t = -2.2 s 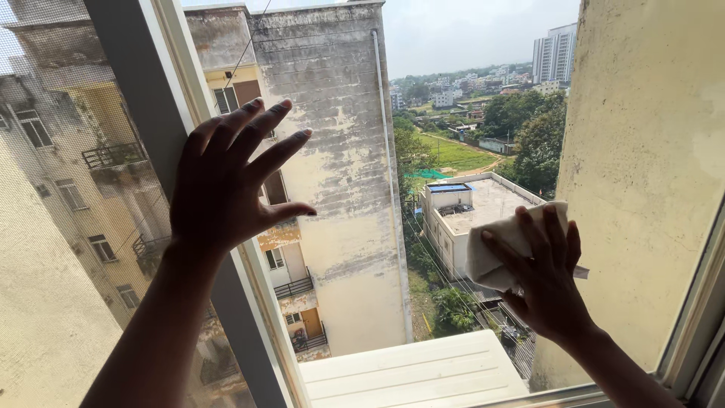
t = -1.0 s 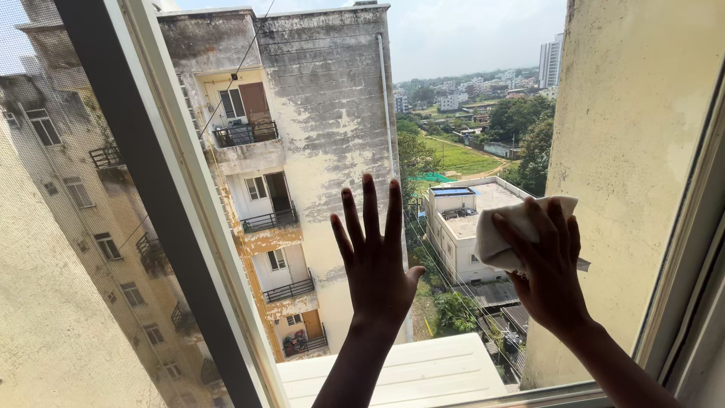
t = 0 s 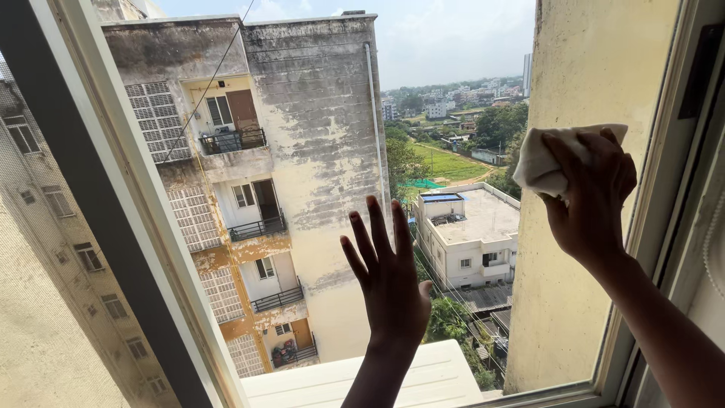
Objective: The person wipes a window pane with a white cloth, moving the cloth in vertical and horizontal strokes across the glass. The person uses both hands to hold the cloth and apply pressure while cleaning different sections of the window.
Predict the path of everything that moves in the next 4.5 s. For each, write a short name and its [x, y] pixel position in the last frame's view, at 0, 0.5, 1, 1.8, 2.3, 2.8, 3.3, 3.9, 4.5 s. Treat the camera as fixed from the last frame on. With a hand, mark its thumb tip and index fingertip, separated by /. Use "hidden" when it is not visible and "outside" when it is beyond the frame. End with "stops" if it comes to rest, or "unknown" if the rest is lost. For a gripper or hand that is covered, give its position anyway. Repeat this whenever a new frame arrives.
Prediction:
white cloth: [564, 158] [567, 230] [620, 141] [596, 219] [524, 265] [515, 232] [464, 282] [412, 283] [402, 289]
left hand: [429, 278]/[392, 201] [475, 288]/[456, 211] [472, 290]/[455, 219] [470, 284]/[458, 220] [510, 311]/[537, 273] [512, 267]/[517, 229] [451, 304]/[469, 275] [389, 308]/[387, 278] [285, 332]/[291, 284]
right hand: [531, 187]/[546, 140] [564, 259]/[539, 230] [579, 172]/[605, 121] [563, 240]/[586, 197] [506, 302]/[503, 264] [498, 263]/[519, 233] [464, 309]/[473, 273] [395, 307]/[406, 270] [389, 314]/[401, 279]

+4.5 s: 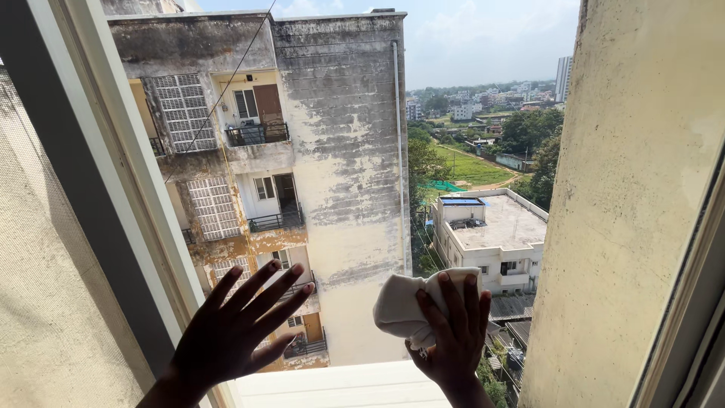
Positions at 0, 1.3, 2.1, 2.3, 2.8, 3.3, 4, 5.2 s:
white cloth: [423, 304] [456, 298] [384, 284] [392, 305] [394, 286] [376, 311] [395, 272] [366, 235]
left hand: [297, 340]/[307, 290] [282, 315]/[286, 267] [290, 316]/[284, 265] [289, 316]/[284, 264] [291, 305]/[285, 254] [291, 306]/[285, 256] [292, 300]/[280, 255] [284, 301]/[272, 256]
right hand: [407, 329]/[422, 293] [432, 310]/[465, 277] [370, 301]/[392, 256] [379, 322]/[394, 278] [387, 301]/[386, 264] [377, 339]/[355, 299] [385, 308]/[368, 276] [347, 271]/[339, 224]

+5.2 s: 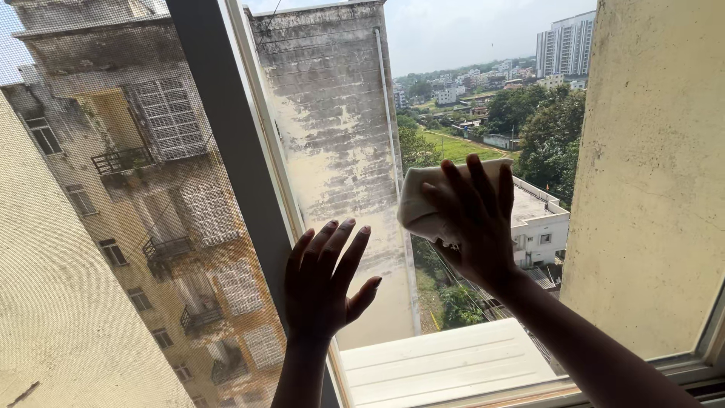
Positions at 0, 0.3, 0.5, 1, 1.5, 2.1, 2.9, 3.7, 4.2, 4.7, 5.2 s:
white cloth: [449, 199] [396, 229] [412, 247] [365, 226] [394, 208] [428, 253] [419, 286] [477, 259] [480, 313] [471, 308] [525, 260]
left hand: [380, 273]/[363, 229] [376, 275]/[356, 229] [375, 276]/[357, 230] [371, 275]/[352, 231] [370, 284]/[349, 232] [367, 283]/[346, 232] [365, 286]/[343, 234] [353, 260]/[349, 238] [382, 273]/[365, 229] [421, 299]/[397, 257] [458, 323]/[413, 262]
right hand: [426, 240]/[424, 189] [379, 274]/[368, 227] [401, 279]/[381, 246] [345, 273]/[336, 225] [362, 239]/[384, 197] [404, 279]/[412, 244] [395, 311]/[404, 275] [447, 278]/[475, 244] [471, 338]/[462, 309] [469, 334]/[452, 308] [511, 288]/[513, 256]

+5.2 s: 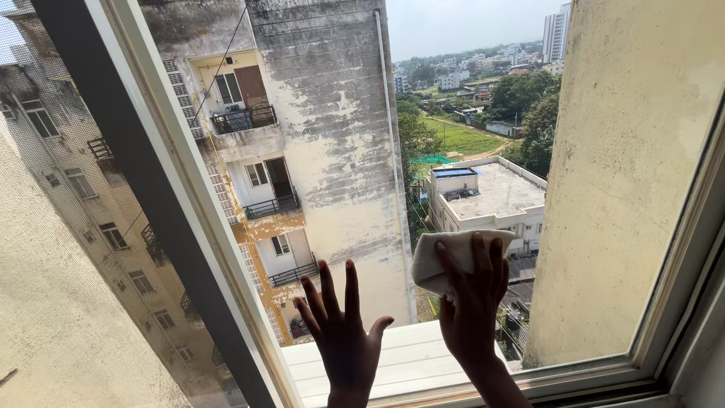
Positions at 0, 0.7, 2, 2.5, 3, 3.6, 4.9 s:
white cloth: [458, 260] [511, 265] [571, 259] [589, 287] [576, 287] [590, 254] [650, 72]
left hand: [394, 318]/[346, 260] [390, 322]/[348, 268] [475, 335]/[441, 273] [483, 330]/[450, 270] stops
right hand: [447, 286]/[443, 255] [500, 296]/[493, 257] [545, 281]/[559, 246] [580, 309]/[571, 279] [567, 316]/[553, 284] [579, 283]/[565, 253] [610, 96]/[663, 40]

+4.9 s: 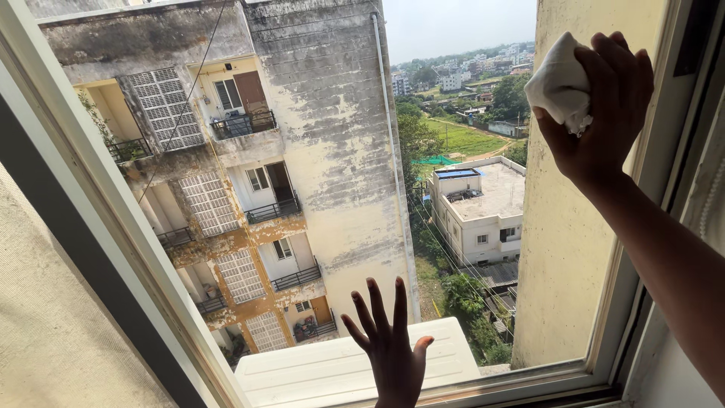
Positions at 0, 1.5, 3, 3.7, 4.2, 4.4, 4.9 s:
white cloth: [570, 85] [578, 120] [419, 137] [373, 113] [332, 135] [336, 140] [271, 98]
left hand: [435, 340]/[399, 279] [400, 133]/[381, 76] [409, 188]/[405, 152] [387, 144]/[392, 94] [341, 174]/[345, 122] [355, 173]/[348, 125] [292, 132]/[266, 84]
right hand: [536, 108]/[580, 54] [545, 148]/[575, 90] [462, 110]/[475, 35] [462, 89]/[474, 37] [454, 85]/[462, 56] [452, 83]/[460, 61] [456, 86]/[451, 68]

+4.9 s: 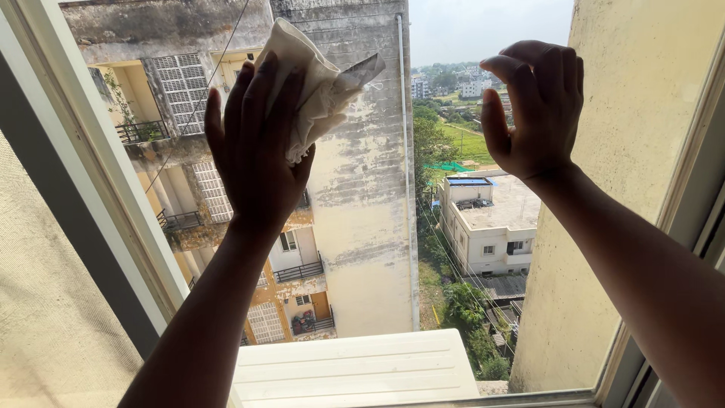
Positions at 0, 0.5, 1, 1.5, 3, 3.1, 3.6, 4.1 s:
white cloth: [298, 91] [276, 133] [314, 214] [270, 113] [167, 68] [165, 52] [182, 61] [214, 71]
left hand: [316, 128]/[295, 76] [281, 175]/[299, 124] [310, 246]/[341, 213] [294, 158]/[282, 101] [168, 110]/[140, 48] [163, 95]/[136, 31] [181, 113]/[135, 34] [228, 134]/[201, 44]
right hand: [496, 91]/[492, 71] [497, 93]/[492, 84] [504, 92]/[506, 65] [459, 80]/[466, 50] [471, 75]/[481, 47] [471, 76]/[482, 49] [474, 79]/[488, 52] [482, 75]/[491, 50]

